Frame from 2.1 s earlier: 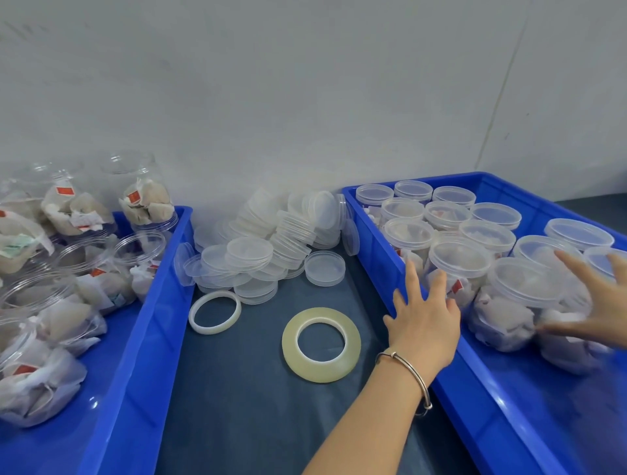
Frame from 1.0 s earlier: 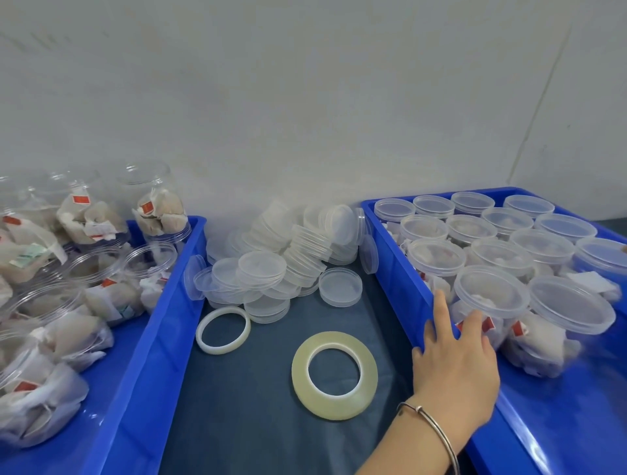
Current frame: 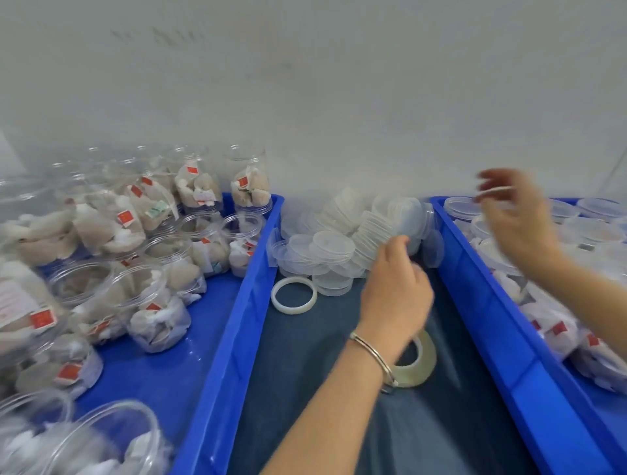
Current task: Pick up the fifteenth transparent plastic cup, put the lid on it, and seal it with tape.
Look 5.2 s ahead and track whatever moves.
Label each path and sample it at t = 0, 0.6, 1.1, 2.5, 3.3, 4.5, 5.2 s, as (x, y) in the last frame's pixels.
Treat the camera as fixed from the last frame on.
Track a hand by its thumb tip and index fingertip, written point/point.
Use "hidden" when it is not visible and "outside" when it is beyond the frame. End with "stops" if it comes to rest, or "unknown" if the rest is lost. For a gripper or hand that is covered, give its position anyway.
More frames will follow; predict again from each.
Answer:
clear plastic cup with tea bags: (149, 309) (145, 295) (173, 245) (334, 327) (332, 341) (343, 353) (350, 347)
translucent round plastic lid: (403, 273) (403, 273) (403, 273) (423, 269) (329, 297) (340, 309) (349, 312)
left hand: (412, 263)/(408, 237) (164, 305)/(142, 279) (190, 243)/(192, 240) (367, 337)/(327, 303) (353, 344)/(355, 313) (367, 362)/(357, 317) (377, 338)/(335, 285)
right hand: (490, 199)/(482, 175) (227, 284)/(216, 267) (194, 302)/(238, 221) (418, 272)/(429, 280) (303, 315)/(306, 297) (314, 334)/(314, 326) (400, 376)/(403, 361)

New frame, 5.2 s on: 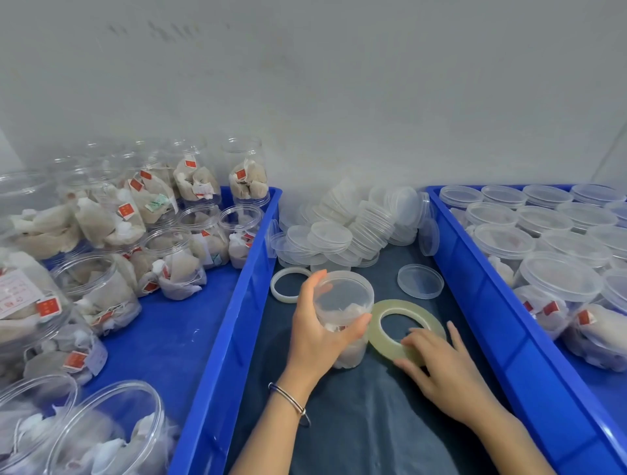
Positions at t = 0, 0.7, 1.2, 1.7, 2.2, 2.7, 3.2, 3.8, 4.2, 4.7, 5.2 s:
yellowish roll of clear tape: (407, 332) (409, 300) (405, 320) (395, 310) (399, 318) (402, 317) (420, 308) (440, 290) (423, 309) (422, 296) (420, 299)
left hand: (372, 320)/(331, 271) (404, 291)/(392, 251) (415, 317)/(398, 271) (381, 290)/(378, 266) (368, 288)/(368, 287) (371, 292)/(373, 288) (371, 287)/(379, 295) (362, 277)/(368, 276) (320, 325)/(314, 321) (323, 313)/(310, 305) (309, 302)/(319, 278)
right hand: (396, 358)/(400, 345) (400, 318)/(404, 322) (393, 332)/(386, 317) (388, 342)/(381, 291) (390, 358)/(383, 304) (394, 356)/(385, 304) (402, 332)/(393, 284) (408, 302)/(414, 250) (378, 327)/(369, 277) (377, 322)/(368, 293) (375, 328)/(365, 298)

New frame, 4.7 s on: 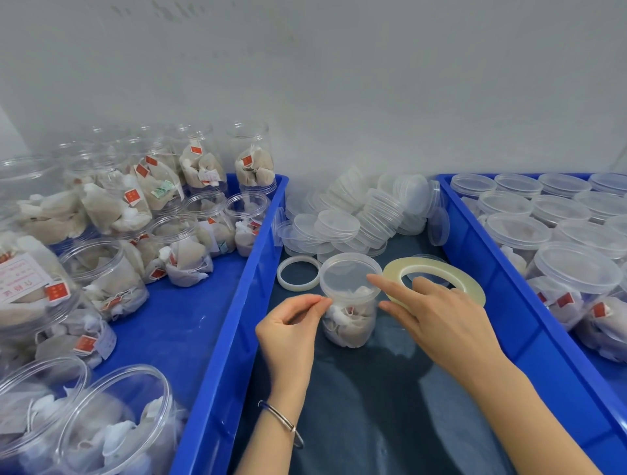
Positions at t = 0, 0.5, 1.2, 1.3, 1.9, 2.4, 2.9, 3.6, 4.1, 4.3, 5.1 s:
clear plastic cup with tea bags: (350, 308) (351, 306) (345, 305) (349, 309) (349, 314) (351, 312) (350, 312) (351, 319) (340, 316) (342, 322) (332, 312)
translucent round plastic lid: (350, 275) (351, 274) (346, 273) (349, 278) (351, 282) (348, 278) (350, 280) (355, 287) (341, 285) (343, 286) (329, 278)
yellowish roll of clear tape: (433, 285) (431, 289) (459, 278) (457, 265) (393, 262) (416, 261) (440, 244) (407, 253) (380, 258) (376, 266) (382, 261)
left hand: (330, 302)/(318, 293) (317, 290)/(327, 267) (368, 314)/(338, 275) (368, 320)/(339, 280) (360, 332)/(332, 264) (382, 299)/(324, 247) (376, 312)/(339, 251) (371, 328)/(353, 258) (324, 311)/(360, 260) (385, 328)/(353, 269) (365, 284)/(355, 267)
right hand: (386, 311)/(377, 282) (383, 317)/(373, 287) (439, 298)/(457, 311) (434, 284)/(450, 298) (382, 277)/(378, 275) (390, 290)/(411, 289) (421, 266)/(448, 280) (394, 267)/(404, 272) (369, 274)/(383, 281) (366, 277)/(376, 282) (366, 278)/(372, 277)

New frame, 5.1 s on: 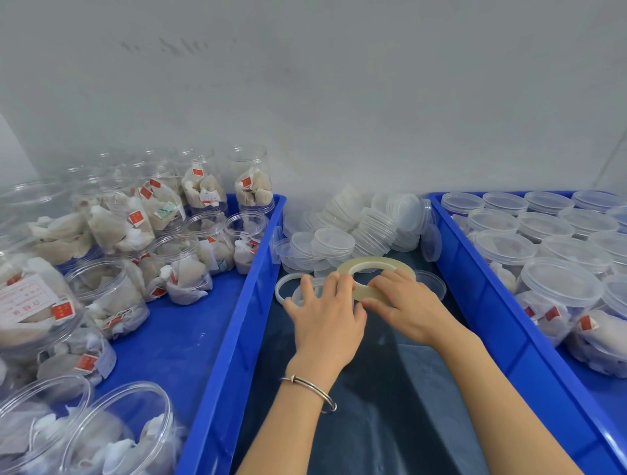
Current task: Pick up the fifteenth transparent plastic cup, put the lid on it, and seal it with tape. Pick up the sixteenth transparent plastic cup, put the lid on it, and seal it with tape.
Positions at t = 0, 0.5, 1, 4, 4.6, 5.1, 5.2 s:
clear plastic cup with tea bags: (182, 269) (182, 269) (182, 269) hidden (280, 199) (326, 318) (325, 317)
yellowish roll of clear tape: (376, 278) (380, 279) (404, 288) (386, 320) stops
left hand: (359, 300)/(349, 283) (360, 300)/(351, 285) (349, 284)/(349, 280) unknown
right hand: (361, 294)/(367, 294) (362, 293)/(370, 293) (378, 303)/(387, 310) unknown

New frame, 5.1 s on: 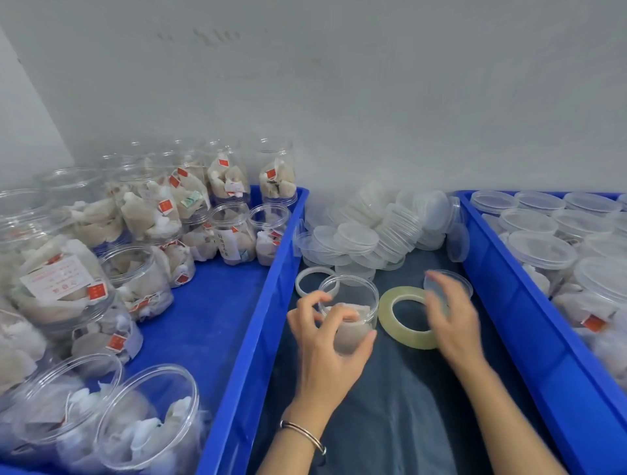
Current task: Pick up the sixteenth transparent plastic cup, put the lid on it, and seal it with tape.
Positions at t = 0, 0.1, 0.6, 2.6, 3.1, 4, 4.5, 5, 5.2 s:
clear plastic cup with tea bags: (350, 313) (350, 312) (362, 314) hidden hidden (384, 338) stops
translucent round plastic lid: (449, 286) (446, 286) (453, 270) hidden hidden (374, 303) stops
yellowish roll of clear tape: (414, 317) (414, 317) (414, 317) (414, 317) (414, 317) (443, 319) (476, 319) (462, 315) (463, 306)
left hand: (377, 335)/(359, 311) (392, 341)/(350, 286) (392, 333)/(355, 289) unknown
right hand: (431, 296)/(429, 274) (451, 292)/(448, 276) (466, 265)/(462, 270) unknown

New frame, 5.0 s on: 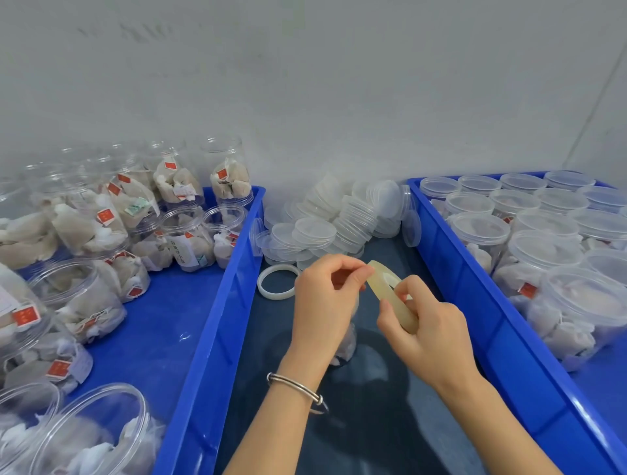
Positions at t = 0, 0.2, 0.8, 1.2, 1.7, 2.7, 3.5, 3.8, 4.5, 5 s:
clear plastic cup with tea bags: (338, 331) (338, 331) (338, 331) (338, 331) (338, 331) (321, 326) (325, 323) (328, 322) (311, 322) (317, 327)
translucent round plastic lid: (326, 294) (326, 294) (326, 294) (326, 294) (326, 294) (324, 296) (326, 293) (328, 291) (311, 292) (318, 297)
yellowish roll of clear tape: (394, 296) (396, 286) (394, 274) (407, 300) (406, 295) (401, 302) (400, 305) (404, 303) (402, 258) (344, 269)
left hand: (368, 267)/(371, 269) (372, 270)/(381, 282) (365, 243)/(354, 248) (311, 338)/(305, 342) (312, 331)/(308, 333) (306, 332)/(306, 338) (290, 299)/(301, 278) (362, 327)/(333, 287) (333, 334)/(312, 291) (331, 346)/(310, 278)
right hand: (384, 304)/(396, 305) (385, 290)/(400, 291) (408, 288)/(399, 244) (376, 325)/(363, 287) (370, 311)/(363, 280) (367, 314)/(348, 275) (369, 311)/(350, 275) (372, 308)/(365, 278) (381, 270)/(400, 278) (347, 280)/(353, 289)

